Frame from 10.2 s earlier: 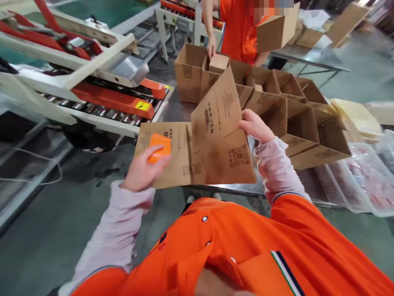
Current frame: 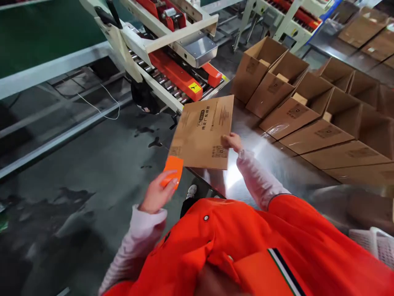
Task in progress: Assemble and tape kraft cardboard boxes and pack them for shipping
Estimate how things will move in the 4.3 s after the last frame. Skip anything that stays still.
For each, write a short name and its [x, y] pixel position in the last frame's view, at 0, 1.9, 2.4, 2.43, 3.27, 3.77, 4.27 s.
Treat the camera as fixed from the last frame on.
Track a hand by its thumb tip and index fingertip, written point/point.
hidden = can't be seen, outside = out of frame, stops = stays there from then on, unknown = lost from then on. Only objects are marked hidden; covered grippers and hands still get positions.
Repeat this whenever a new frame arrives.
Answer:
orange tape dispenser: [172, 172] [213, 123] [218, 120] [220, 120] [216, 141] [255, 161] [257, 165]
kraft cardboard box: [204, 133] [244, 167] [250, 163] [250, 165] [250, 166] [265, 169] [266, 176]
left hand: [177, 176]/[180, 170] [221, 143]/[226, 139] [232, 143]/[233, 139] [234, 144]/[235, 140] [222, 164]/[222, 150] [242, 182]/[241, 152] [249, 183]/[252, 159]
right hand: [226, 135]/[224, 136] [221, 189]/[234, 181] [275, 163]/[267, 163] [272, 166]/[264, 165] [237, 172]/[237, 152] [251, 164]/[239, 156] [279, 143]/[277, 160]

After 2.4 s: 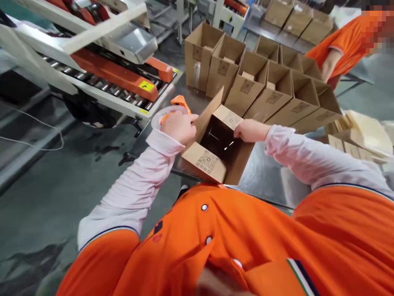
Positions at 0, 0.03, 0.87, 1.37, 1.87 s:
orange tape dispenser: [174, 109] [176, 109] [182, 132] [218, 136] [222, 139]
kraft cardboard box: [219, 141] [219, 142] [220, 145] [233, 143] [233, 147]
left hand: [194, 127]/[196, 124] [196, 128]/[198, 125] [194, 151]/[191, 138] [213, 158]/[204, 132] [220, 156]/[216, 135]
right hand: [238, 135]/[233, 137] [237, 138]/[232, 140] [209, 153]/[205, 136] [220, 142]/[207, 139] [233, 115]/[238, 130]

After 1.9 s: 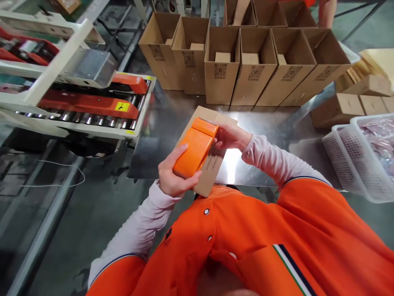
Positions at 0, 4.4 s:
orange tape dispenser: [195, 148] [70, 52]
kraft cardboard box: [209, 152] outside
open kraft cardboard box: [163, 51] [154, 44]
left hand: [197, 168]/[186, 146] [170, 56]/[166, 40]
right hand: [199, 117]/[211, 131] outside

